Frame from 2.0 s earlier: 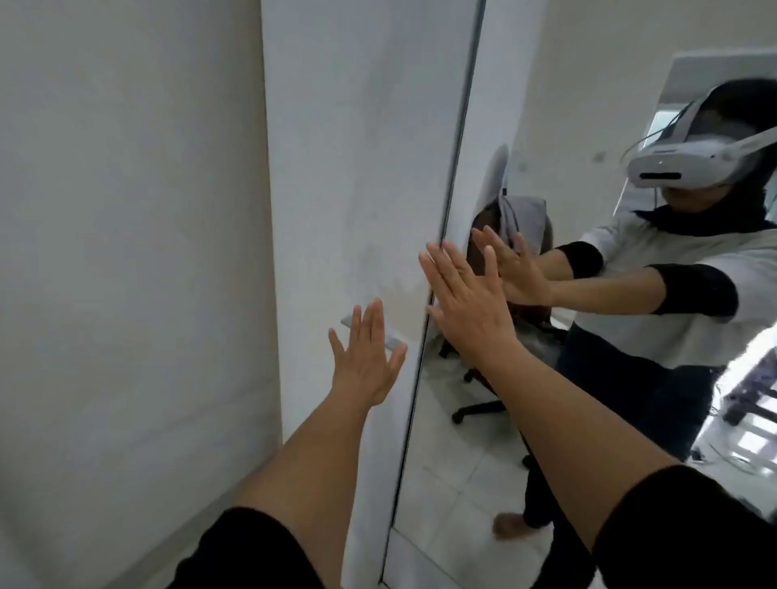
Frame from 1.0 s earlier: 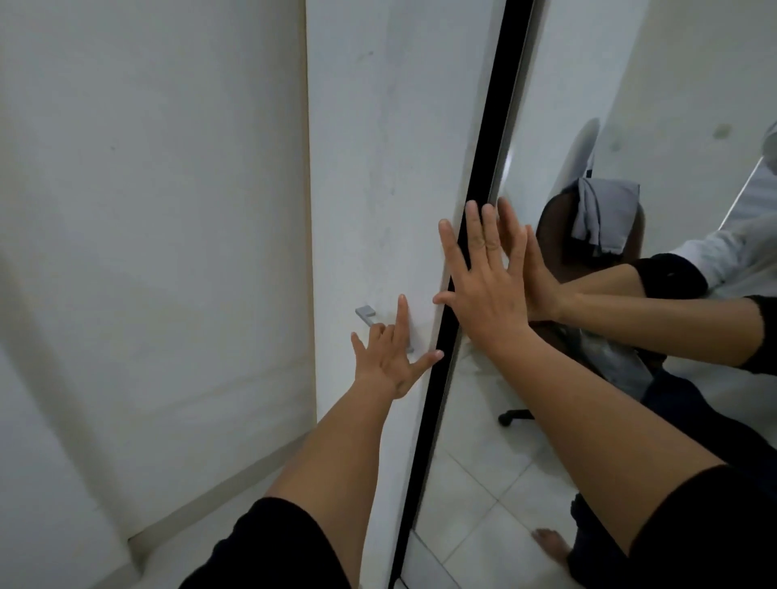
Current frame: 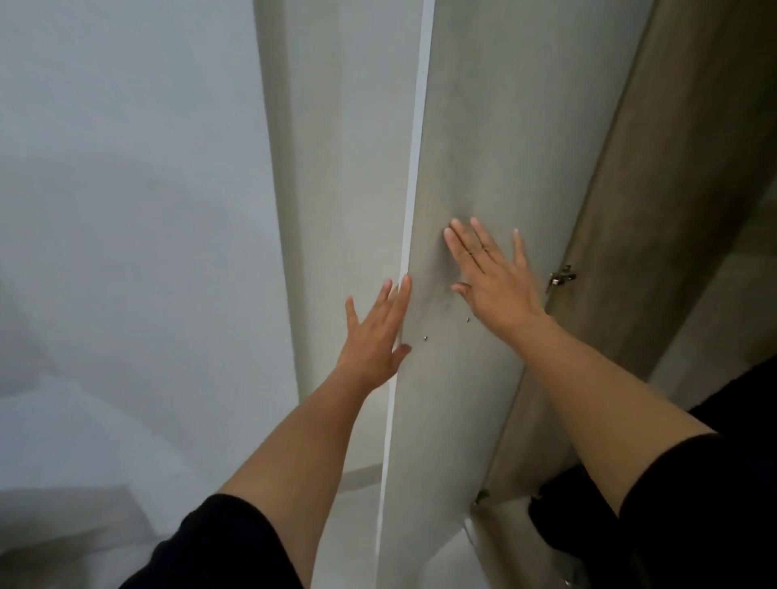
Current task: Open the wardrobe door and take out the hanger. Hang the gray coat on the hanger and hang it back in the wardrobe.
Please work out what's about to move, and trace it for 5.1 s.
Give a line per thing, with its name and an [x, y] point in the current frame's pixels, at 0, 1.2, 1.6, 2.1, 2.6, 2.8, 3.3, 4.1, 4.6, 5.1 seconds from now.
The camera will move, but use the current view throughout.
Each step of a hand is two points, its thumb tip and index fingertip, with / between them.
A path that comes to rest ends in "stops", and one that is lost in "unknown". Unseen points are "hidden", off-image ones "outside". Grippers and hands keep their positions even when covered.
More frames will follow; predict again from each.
white wardrobe door: [486, 267] [446, 127] [498, 29] outside stops
green plastic hanger: outside outside outside outside outside outside outside outside [433, 25] [2, 117]
left hand: [410, 342]/[401, 277] [415, 207]/[407, 170] [559, 129]/[560, 80] [770, 73]/outside outside outside outside outside outside outside
right hand: [454, 279]/[454, 226] [479, 197]/[482, 152] [674, 74]/outside outside outside outside outside [684, 10]/outside [459, 56]/outside [65, 145]/[52, 16]

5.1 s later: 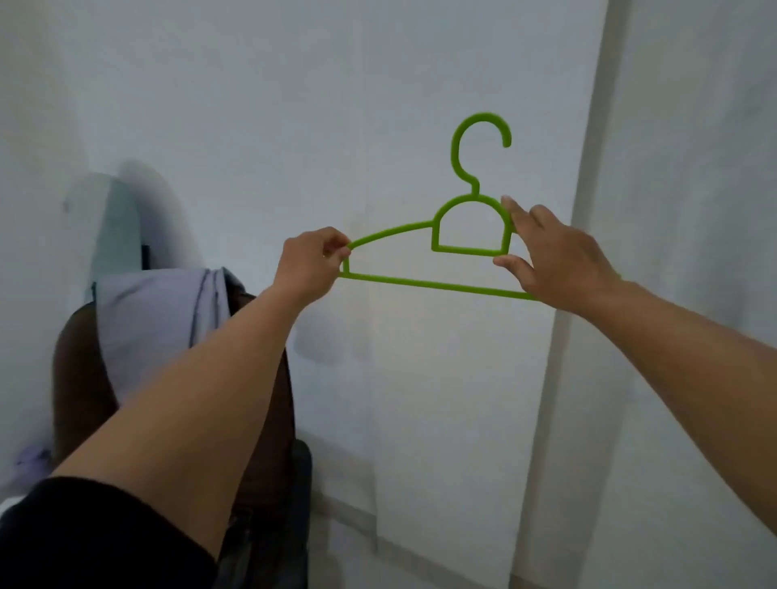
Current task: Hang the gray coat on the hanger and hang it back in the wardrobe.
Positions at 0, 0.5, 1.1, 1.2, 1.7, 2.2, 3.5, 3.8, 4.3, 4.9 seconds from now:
green plastic hanger: [471, 238] [270, 253] [247, 251] [249, 253] [244, 258] [224, 260] [258, 256] [219, 231] [82, 213] [163, 224]
gray coat with dark stripe: [160, 328] [160, 328] [160, 328] [173, 321] [176, 329] [219, 347] [208, 346] [184, 336] [97, 390] [45, 413]
left hand: [347, 247]/[350, 246] [142, 283]/[132, 261] [207, 280]/[208, 275] [219, 281]/[212, 273] [178, 286]/[183, 271] [221, 327]/[208, 318] [166, 279]/[171, 273] [118, 255]/[127, 242] [111, 290]/[110, 279] [53, 266]/[96, 265]
right hand: [493, 252]/[508, 188] [286, 269]/[301, 224] [258, 267]/[245, 248] [256, 269]/[246, 256] [248, 274]/[243, 267] [198, 286]/[219, 297] [245, 276]/[247, 260] [199, 274]/[215, 242] [97, 252]/[126, 268] [179, 269]/[176, 281]

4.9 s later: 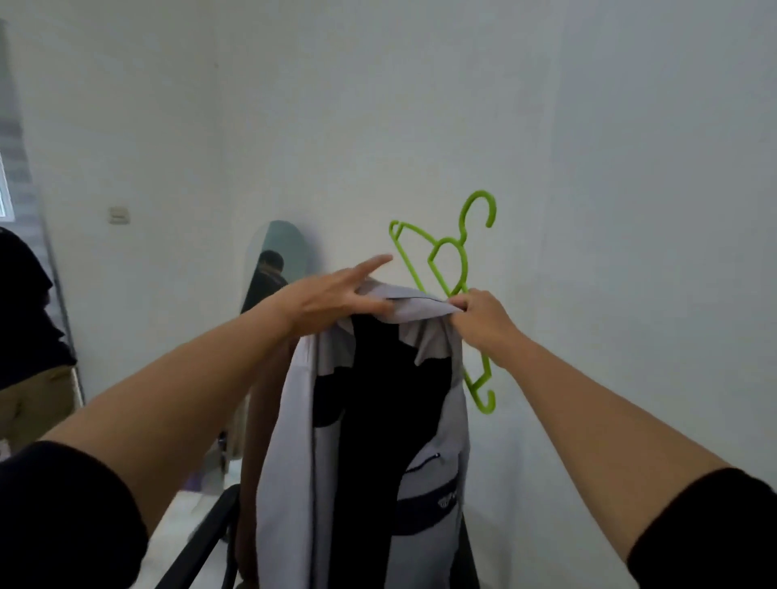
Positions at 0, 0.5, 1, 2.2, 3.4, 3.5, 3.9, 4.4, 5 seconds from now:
green plastic hanger: [447, 270] [526, 311] [563, 323] [431, 296] [382, 319] [380, 322] [369, 341] [346, 295] [306, 287]
gray coat with dark stripe: [370, 437] [422, 472] [406, 492] [316, 470] [355, 471] [352, 471] [356, 455] [330, 475] [328, 475]
left hand: [352, 302]/[390, 303] [379, 324]/[410, 286] [350, 342]/[373, 293] [280, 265]/[342, 252] [407, 274]/[397, 279] [407, 282]/[397, 285] [393, 310]/[376, 303] [359, 239]/[347, 253] [292, 289]/[254, 249]
right hand: [449, 311]/[439, 322] [542, 315]/[544, 268] [611, 313]/[581, 322] [473, 289]/[462, 309] [364, 377]/[375, 384] [375, 372]/[379, 385] [449, 300]/[449, 316] [434, 338]/[430, 310] [412, 288]/[413, 301]

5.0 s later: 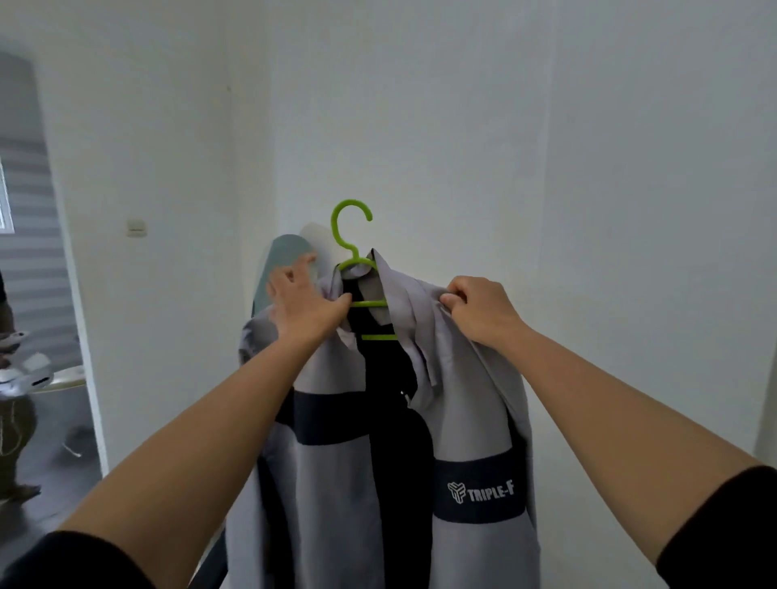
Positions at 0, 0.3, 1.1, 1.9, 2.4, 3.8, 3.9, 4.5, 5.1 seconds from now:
green plastic hanger: [361, 291] [369, 287] [382, 298] [397, 278] [462, 280] [535, 250] [575, 254] outside hidden
gray coat with dark stripe: [388, 437] [405, 436] [401, 433] [393, 415] [445, 422] [516, 411] [547, 418] outside outside
left hand: [349, 293]/[316, 261] [383, 313]/[374, 334] [378, 265]/[360, 289] [403, 252]/[392, 228] [323, 231]/[321, 231] [469, 247]/[504, 215] [501, 246]/[539, 212] outside outside
right hand: [446, 292]/[447, 302] [455, 286]/[456, 297] [422, 311]/[459, 299] [413, 262]/[411, 262] [513, 278]/[512, 268] [573, 305]/[604, 208] [623, 317]/[667, 215] outside unknown

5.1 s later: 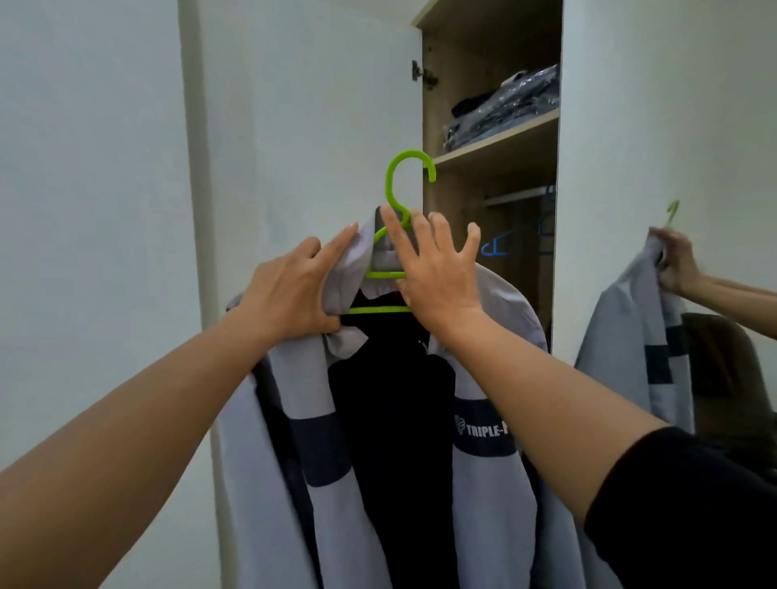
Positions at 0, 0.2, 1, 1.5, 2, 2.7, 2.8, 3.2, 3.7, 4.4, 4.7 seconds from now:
green plastic hanger: [391, 261] [401, 261] [401, 266] [429, 259] [457, 250] [472, 244] [475, 241] [479, 235] [503, 222] [506, 213] [506, 213]
gray coat with dark stripe: [388, 413] [397, 404] [414, 370] [442, 344] [478, 334] [502, 326] [504, 323] [506, 311] [525, 303] [513, 354] [513, 354]
blue plastic hanger: [522, 237] [522, 237] [522, 237] [522, 237] [533, 228] [542, 231] [542, 230] [556, 229] [567, 224] [520, 231] [498, 248]
left hand: [339, 317]/[350, 221] [360, 323]/[349, 226] [366, 292]/[371, 246] [402, 289]/[405, 246] [432, 279]/[432, 238] [447, 273]/[449, 232] [449, 270]/[451, 230] [456, 263]/[457, 223] [479, 251]/[481, 212] [486, 217]/[490, 219] [471, 215]/[478, 219]
right hand: [405, 280]/[399, 211] [420, 279]/[419, 223] [407, 254]/[429, 218] [454, 240]/[472, 219] [481, 238]/[501, 231] [498, 249]/[506, 233] [499, 245]/[506, 232] [508, 246]/[519, 248] [525, 242]/[522, 242] [492, 271]/[489, 272] [468, 282]/[467, 274]

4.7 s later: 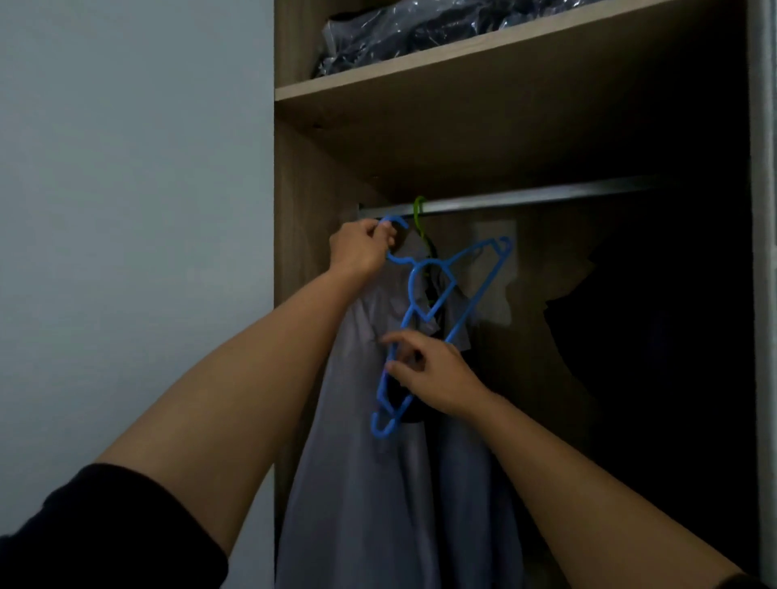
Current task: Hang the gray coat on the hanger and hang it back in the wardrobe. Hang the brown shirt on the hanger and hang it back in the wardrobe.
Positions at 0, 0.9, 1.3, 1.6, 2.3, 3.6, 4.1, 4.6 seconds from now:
blue plastic hanger: [433, 291] [386, 350] hidden hidden hidden hidden hidden hidden
left hand: [384, 221]/[392, 233] [300, 335]/[294, 343] outside unknown
right hand: [387, 363]/[380, 345] [384, 337]/[398, 347] [232, 404]/[228, 376] unknown

